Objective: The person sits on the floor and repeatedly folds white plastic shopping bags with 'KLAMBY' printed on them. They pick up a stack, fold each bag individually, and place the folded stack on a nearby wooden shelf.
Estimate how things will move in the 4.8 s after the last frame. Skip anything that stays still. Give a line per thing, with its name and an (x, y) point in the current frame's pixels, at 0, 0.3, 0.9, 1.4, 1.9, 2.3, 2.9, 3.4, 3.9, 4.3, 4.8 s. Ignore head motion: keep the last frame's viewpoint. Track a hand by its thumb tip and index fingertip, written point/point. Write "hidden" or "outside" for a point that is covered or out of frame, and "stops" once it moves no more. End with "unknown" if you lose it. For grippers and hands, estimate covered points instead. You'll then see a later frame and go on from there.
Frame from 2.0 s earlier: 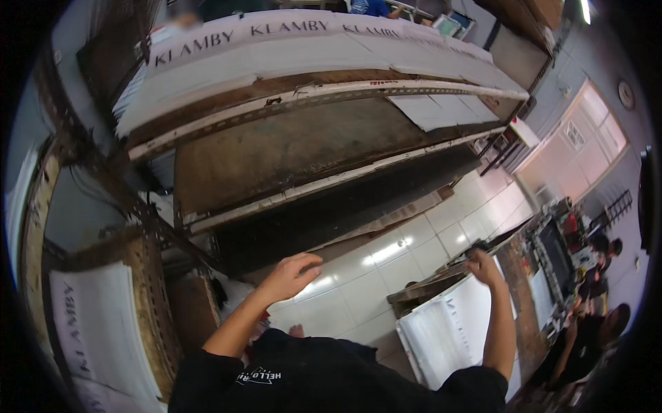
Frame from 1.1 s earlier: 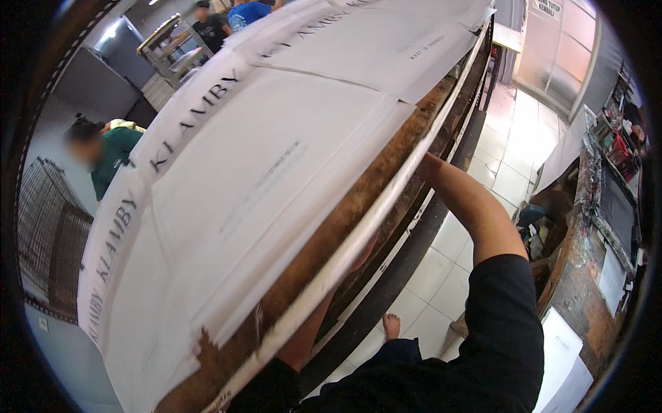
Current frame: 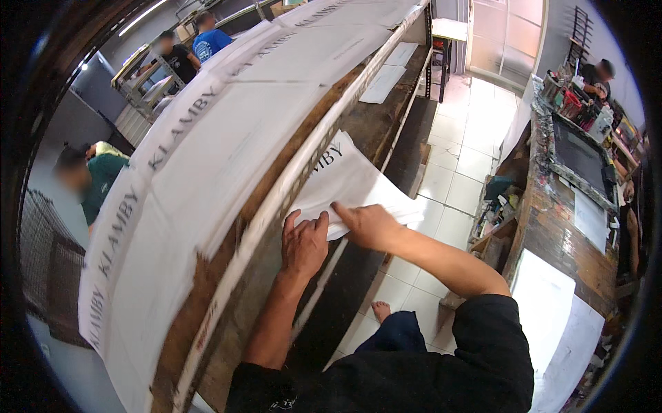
stack of white KLAMBY plastic bags: (350, 186) (326, 407) outside outside outside outside (387, 375) (392, 374) (396, 363) (398, 362) (396, 368)
left hand: (319, 230)/(323, 218) (319, 362)/(300, 364) (306, 387)/(325, 367) outside/(350, 398) (367, 402)/(358, 391) (339, 406)/(340, 395) (371, 367)/(380, 350) (386, 360)/(379, 351) (383, 357)/(370, 362) (384, 358)/(368, 364) (386, 362)/(378, 361)
right hand: (351, 225)/(341, 211) (374, 306)/(365, 304) outside outside (417, 389)/(420, 383) (399, 382)/(408, 375) (396, 335)/(394, 330) (410, 339)/(407, 334) (422, 316)/(423, 308) (424, 316)/(422, 310) (414, 333)/(412, 323)

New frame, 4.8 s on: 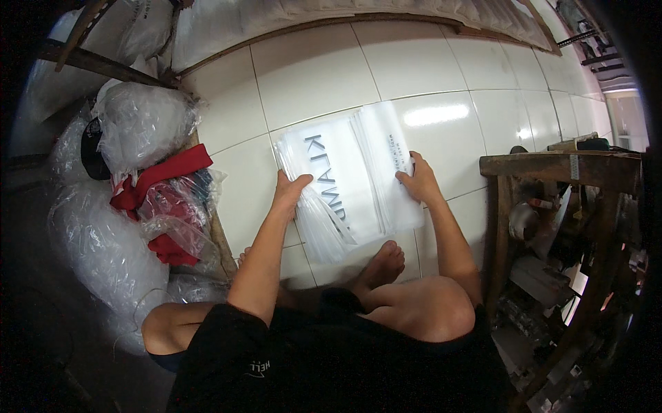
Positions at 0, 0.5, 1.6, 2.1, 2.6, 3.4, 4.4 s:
stack of white KLAMBY plastic bags: (350, 181) (334, 190) (332, 175) (343, 173) (354, 178) (359, 173) (362, 175)
left hand: (310, 175)/(295, 167) (322, 175)/(301, 169) (363, 202)/(336, 162) (371, 209)/(315, 158) (370, 207)/(308, 147) (360, 198)/(315, 151) (371, 207)/(321, 149)
right hand: (402, 173)/(412, 155) (356, 184)/(368, 162) (307, 208)/(312, 118) (308, 228)/(301, 115) (309, 248)/(289, 141) (324, 214)/(341, 87) (319, 223)/(341, 95)

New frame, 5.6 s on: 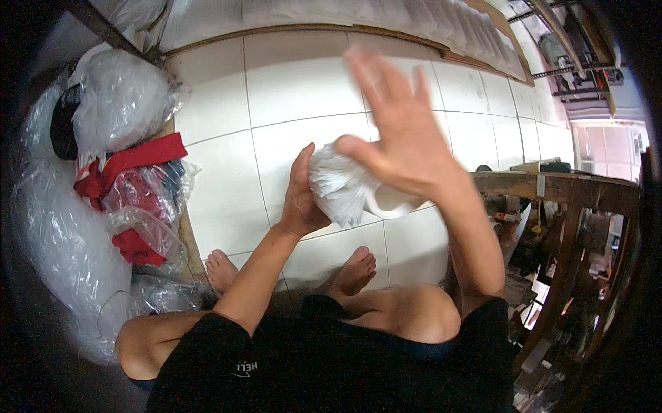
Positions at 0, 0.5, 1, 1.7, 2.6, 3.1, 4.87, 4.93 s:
stack of white KLAMBY plastic bags: (357, 184) (349, 183) (379, 180) (358, 176) (369, 173) (364, 167) (383, 171) (383, 171)
left hand: (349, 202)/(311, 150) (349, 204)/(314, 146) (360, 207)/(329, 148) (348, 202)/(310, 150) (346, 209)/(323, 163) (386, 253)/(389, 166) (362, 238)/(363, 189) (363, 233)/(363, 189)
right hand: (334, 146)/(355, 56) (313, 162)/(338, 75) (431, 199)/(499, 68) (334, 155)/outside (340, 205)/(353, 186) (377, 190)/(386, 179) (411, 183)/(414, 174) (418, 182)/(423, 171)

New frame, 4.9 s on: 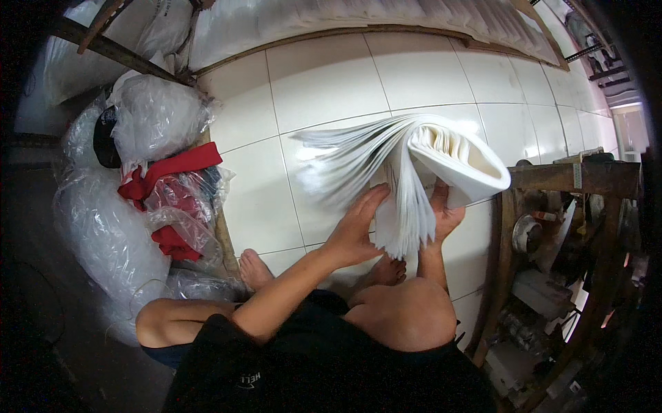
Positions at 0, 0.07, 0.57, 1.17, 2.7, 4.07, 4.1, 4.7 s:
stack of white KLAMBY plastic bags: (405, 170) (405, 170) (452, 90) (540, 65) (351, 195) (348, 162) (341, 161) (357, 174)
left hand: (386, 239)/(383, 189) (387, 234)/(385, 189) (350, 153)/(378, 135) (406, 152)/(410, 88) (339, 177)/(337, 173) (373, 192)/(348, 159) (372, 193)/(349, 160) (369, 189)/(347, 155)
right hand: (436, 182)/(440, 172) (441, 180)/(447, 169) (562, 130)/(547, 90) unknown

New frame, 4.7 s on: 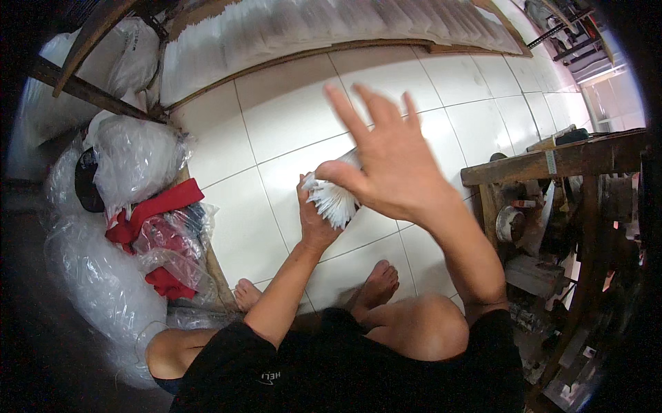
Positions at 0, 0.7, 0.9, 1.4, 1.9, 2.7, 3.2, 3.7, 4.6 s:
stack of white KLAMBY plastic bags: (337, 194) (360, 179) (365, 181) (338, 177) (333, 193) (345, 192) (344, 193) stops
left hand: (350, 207)/(325, 178) (343, 198)/(328, 178) (348, 203)/(332, 180) (304, 161)/(299, 161) (300, 175)/(283, 177) (278, 169)/(259, 168) (287, 176)/(262, 162) (286, 174)/(257, 152) (281, 173)/(256, 152)
right hand: (319, 177)/(345, 78) (369, 210)/(390, 183) (352, 206)/(376, 180) (387, 182)/(391, 173) (326, 211)/(324, 206) (419, 200)/(429, 197) (410, 202)/(418, 196) (413, 196)/(435, 175) (404, 152)/(401, 147)

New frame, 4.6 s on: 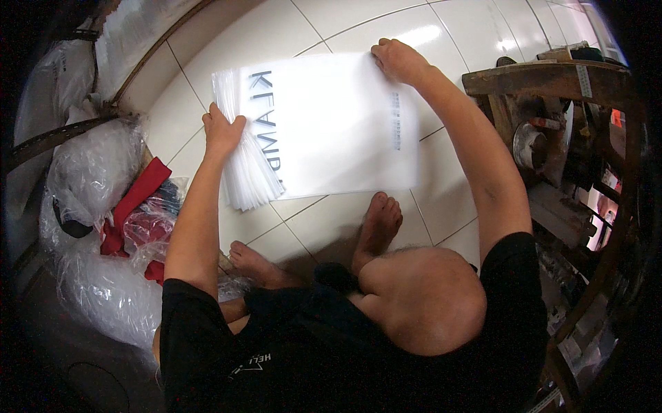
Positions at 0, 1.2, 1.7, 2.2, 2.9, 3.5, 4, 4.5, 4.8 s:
left hand: (241, 119)/(210, 104) (238, 118)/(212, 106) (240, 118)/(212, 106) (388, 154)/(372, 120) (292, 146)/(262, 125) (343, 100)/(318, 71) (291, 94)/(265, 75) (247, 107)/(212, 98) (247, 109)/(217, 104)
right hand: (383, 60)/(379, 55) (403, 128)/(411, 120) (364, 152)/(380, 121) (360, 156)/(369, 124) (364, 115)/(376, 84) (357, 109)/(362, 74) (367, 96)/(377, 64) (405, 123)/(421, 114) (406, 121)/(409, 116)

